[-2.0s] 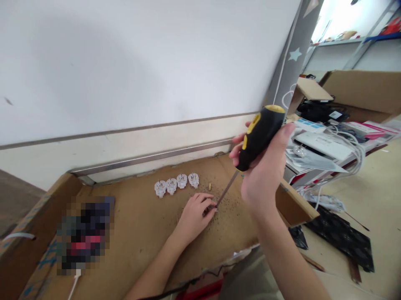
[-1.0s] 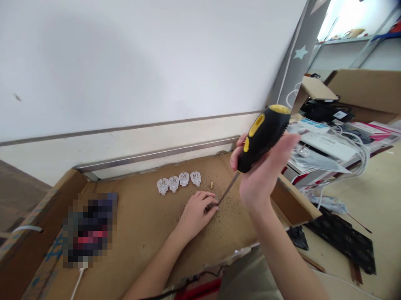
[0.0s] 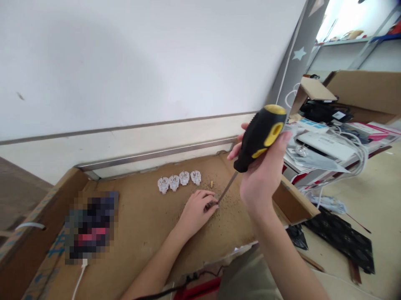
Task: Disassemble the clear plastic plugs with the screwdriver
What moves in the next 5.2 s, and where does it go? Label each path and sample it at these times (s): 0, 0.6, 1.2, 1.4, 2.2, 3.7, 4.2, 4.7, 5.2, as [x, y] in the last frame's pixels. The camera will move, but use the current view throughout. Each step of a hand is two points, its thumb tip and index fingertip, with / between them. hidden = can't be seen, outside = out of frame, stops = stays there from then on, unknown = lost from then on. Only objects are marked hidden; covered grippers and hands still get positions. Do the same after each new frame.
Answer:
black and yellow screwdriver: [250, 151] [251, 152] [251, 156] [251, 153] [264, 168] [237, 201] [239, 201] stops
clear plastic plug base: [211, 205] [211, 206] [211, 206] [211, 206] [206, 201] [198, 209] [202, 204] hidden hidden
left hand: [216, 207]/[218, 206] [217, 207]/[218, 206] [216, 207]/[218, 206] [217, 207]/[219, 206] [212, 200]/[213, 199] [193, 185]/[193, 183] [212, 199]/[214, 199] [217, 205]/[219, 206] [217, 206]/[220, 205]
right hand: [286, 133]/[247, 135] [298, 129]/[248, 138] [282, 136]/[263, 135] [285, 133]/[255, 134] [291, 171]/[289, 151] [246, 208]/[246, 196] [247, 207]/[246, 196] [247, 207]/[247, 196] [245, 207]/[244, 195]

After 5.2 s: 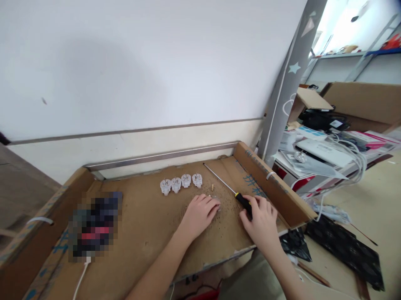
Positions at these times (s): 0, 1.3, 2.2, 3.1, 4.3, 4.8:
black and yellow screwdriver: [240, 198] [249, 205] [249, 205] [249, 205] [296, 173] [267, 171]
left hand: [218, 206]/[221, 207] [213, 208]/[218, 202] [213, 210]/[213, 206] stops
right hand: [245, 209]/[244, 197] [220, 208]/[217, 203] [219, 206]/[218, 205] [224, 208]/[220, 204] [311, 132]/[311, 154] [277, 140]/[282, 156]

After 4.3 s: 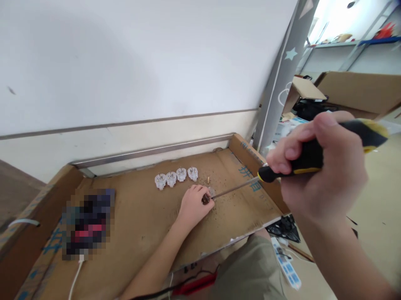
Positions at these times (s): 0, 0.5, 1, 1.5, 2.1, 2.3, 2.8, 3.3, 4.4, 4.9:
black and yellow screwdriver: [294, 163] [264, 162] [258, 162] [255, 160] [259, 160] [257, 161] [254, 155] [231, 149] [218, 149] [220, 146]
right hand: [309, 118]/[308, 142] [274, 127]/[279, 145] [267, 129]/[272, 144] [262, 123]/[267, 141] [264, 124]/[272, 141] [263, 123]/[270, 142] [257, 121]/[264, 139] [243, 111]/[235, 120] [194, 133]/[223, 121] unknown

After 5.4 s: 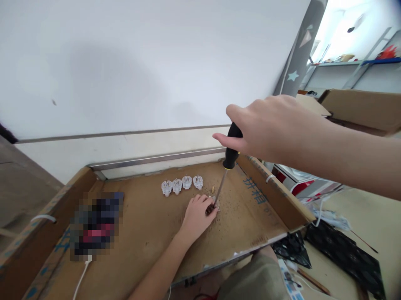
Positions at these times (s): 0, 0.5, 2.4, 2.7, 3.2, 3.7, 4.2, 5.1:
black and yellow screwdriver: [231, 154] [240, 162] hidden [227, 161] [240, 163] [256, 157] [251, 157] [246, 157]
right hand: [219, 138]/[233, 129] [225, 152]/[240, 137] unknown

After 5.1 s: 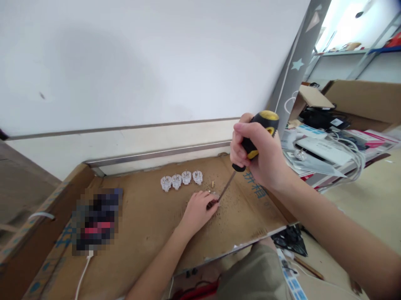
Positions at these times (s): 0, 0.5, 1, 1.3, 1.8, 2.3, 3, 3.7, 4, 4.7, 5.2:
black and yellow screwdriver: [247, 152] [249, 152] [239, 150] [242, 148] [242, 152] [242, 151] [249, 152] [247, 152] [244, 152] [239, 151] [238, 153]
right hand: [235, 123]/[246, 137] [236, 124]/[248, 138] [253, 111]/[238, 117] [239, 140]/[241, 121] [253, 127]/[256, 119] [242, 148]/[244, 124] [247, 147]/[250, 123] [241, 144]/[254, 123] [243, 145]/[252, 124] [232, 147]/[245, 125] [233, 151]/[239, 126]

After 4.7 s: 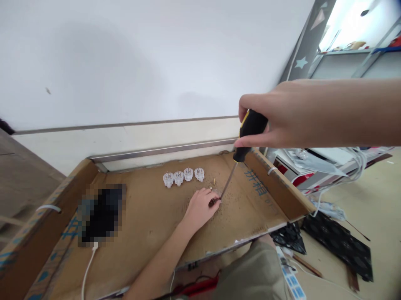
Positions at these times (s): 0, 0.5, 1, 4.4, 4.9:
black and yellow screwdriver: [242, 148] [241, 149] [242, 151] [249, 197] [249, 197]
clear plastic plug base: [214, 202] [214, 201] [213, 202] [201, 203] [200, 202]
clear plastic plug cover: hidden hidden hidden [216, 196] [212, 185]
left hand: [218, 202]/[219, 202] [218, 201]/[218, 203] [219, 201]/[219, 203] [142, 241]/[153, 235] [205, 201]/[204, 197]
right hand: [236, 143]/[249, 122] [237, 147]/[243, 123] [241, 152]/[249, 129] [218, 202]/[221, 193] [215, 188]/[214, 181]

